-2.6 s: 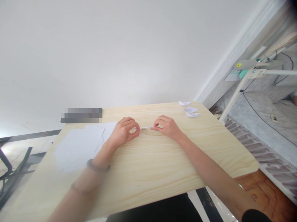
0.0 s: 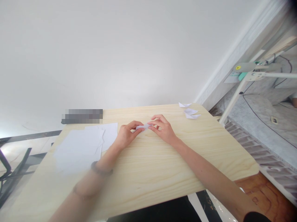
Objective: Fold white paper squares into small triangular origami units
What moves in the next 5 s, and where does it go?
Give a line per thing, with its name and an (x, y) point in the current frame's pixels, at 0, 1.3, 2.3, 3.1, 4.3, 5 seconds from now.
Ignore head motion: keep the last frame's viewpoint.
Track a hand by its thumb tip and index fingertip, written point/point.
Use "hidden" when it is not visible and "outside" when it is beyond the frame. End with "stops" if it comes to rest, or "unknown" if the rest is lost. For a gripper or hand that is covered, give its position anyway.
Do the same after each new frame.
folded white origami paper: (144, 127) (146, 124) (139, 129) (137, 138) stops
left hand: (144, 129)/(142, 126) (140, 128)/(145, 126) (144, 128)/(144, 128) (143, 130)/(143, 134) stops
right hand: (151, 128)/(148, 124) (150, 128)/(148, 127) (151, 129)/(148, 128) (150, 132)/(146, 132) (150, 136)/(147, 138) (151, 136)/(149, 139)

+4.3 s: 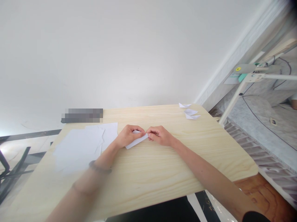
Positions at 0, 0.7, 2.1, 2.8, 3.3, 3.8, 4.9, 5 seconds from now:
folded white origami paper: (137, 139) (137, 139) (137, 140) (137, 140) (143, 124) (146, 122) (148, 126) (148, 127)
left hand: (145, 134)/(145, 135) (144, 133)/(144, 135) (145, 134)/(144, 136) (145, 133)/(145, 135) (140, 125)/(137, 120) (140, 125)/(133, 122) (142, 126)/(145, 128) (143, 127)/(145, 129)
right hand: (150, 136)/(147, 138) (151, 136)/(149, 139) (150, 136)/(149, 140) (148, 136)/(150, 139) (155, 128)/(154, 132) (154, 125)/(153, 123) (152, 129)/(150, 126) (152, 130)/(149, 127)

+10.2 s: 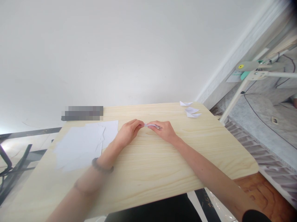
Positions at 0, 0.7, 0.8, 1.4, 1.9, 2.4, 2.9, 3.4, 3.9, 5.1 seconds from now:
left hand: (142, 126)/(144, 126) (143, 126)/(142, 126) (144, 127)/(142, 127) (144, 127)/(143, 126) (145, 128)/(144, 128) (143, 128)/(143, 126) (144, 127)/(143, 129) (144, 131)/(144, 136) (143, 128)/(143, 131) (144, 127)/(143, 135)

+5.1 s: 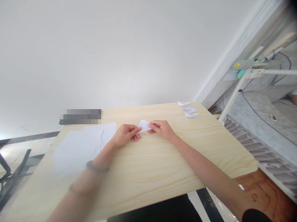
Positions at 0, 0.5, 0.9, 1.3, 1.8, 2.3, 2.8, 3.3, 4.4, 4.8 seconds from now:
left hand: (142, 129)/(141, 136) (142, 129)/(140, 137) (142, 131)/(140, 139) (143, 132)/(140, 139) (143, 132)/(140, 140) (142, 129)/(140, 138) (142, 131)/(142, 137) (142, 128)/(143, 133) (141, 128)/(140, 127) (142, 128)/(140, 127)
right hand: (150, 126)/(147, 127) (150, 125)/(147, 127) (149, 126)/(147, 129) (150, 125)/(148, 128) (151, 125)/(148, 128) (151, 125)/(149, 129) (151, 125)/(149, 129) (151, 128)/(150, 130) (150, 132)/(148, 132) (150, 132)/(148, 133)

